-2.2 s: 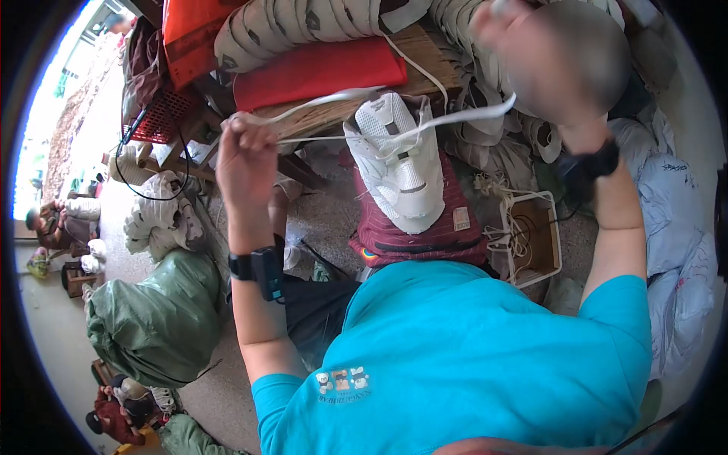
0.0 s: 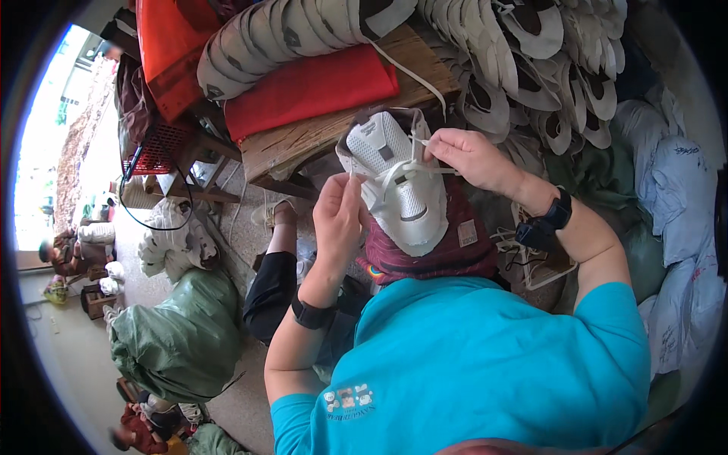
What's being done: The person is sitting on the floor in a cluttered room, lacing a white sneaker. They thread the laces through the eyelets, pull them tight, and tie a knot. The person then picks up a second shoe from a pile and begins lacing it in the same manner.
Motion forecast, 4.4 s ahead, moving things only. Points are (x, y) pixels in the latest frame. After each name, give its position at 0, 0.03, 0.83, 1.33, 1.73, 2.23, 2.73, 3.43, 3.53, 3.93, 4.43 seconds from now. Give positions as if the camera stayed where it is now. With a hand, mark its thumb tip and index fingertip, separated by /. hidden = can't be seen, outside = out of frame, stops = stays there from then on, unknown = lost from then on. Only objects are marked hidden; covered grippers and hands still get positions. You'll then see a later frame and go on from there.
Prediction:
white sneaker upper: (398, 182) (399, 182) (396, 182) (399, 187) (398, 188) (389, 200) (390, 195) (391, 195) (393, 194) (387, 199) (382, 209)
white shoelace: (398, 169) (399, 169) (396, 169) (397, 168) (398, 167) (388, 176) (396, 167) (395, 168) (396, 167) (390, 169) (381, 184)
left hand: (352, 177)/(365, 179) (354, 178)/(366, 180) (362, 174)/(367, 188) (353, 174)/(353, 156) (368, 167)/(362, 165) (349, 131)/(359, 140) (370, 158)/(380, 155) (378, 162)/(376, 156) (379, 161)/(373, 153) (371, 163)/(363, 158) (329, 165)/(336, 159)
right hand: (432, 146)/(431, 159) (433, 144)/(431, 157) (423, 151)/(437, 162) (424, 150)/(416, 134) (407, 146)/(423, 141) (389, 136)/(391, 135) (402, 138)/(400, 132) (397, 143)/(396, 133) (395, 140)/(394, 127) (387, 153)/(377, 143) (342, 141)/(338, 137)

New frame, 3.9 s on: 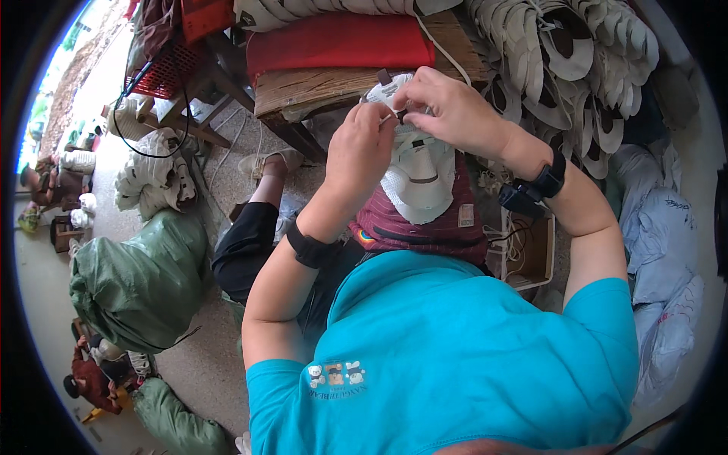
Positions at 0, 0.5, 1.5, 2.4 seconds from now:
white shoelace: (411, 133) (403, 141) (443, 126) (417, 132)
left hand: (393, 123)/(386, 117) (352, 113)/(359, 110) (396, 119)/(393, 114) (401, 120)/(399, 114)
right hand: (412, 116)/(404, 104) (377, 90)/(372, 85) (384, 1)/outside (428, 117)/(431, 111)

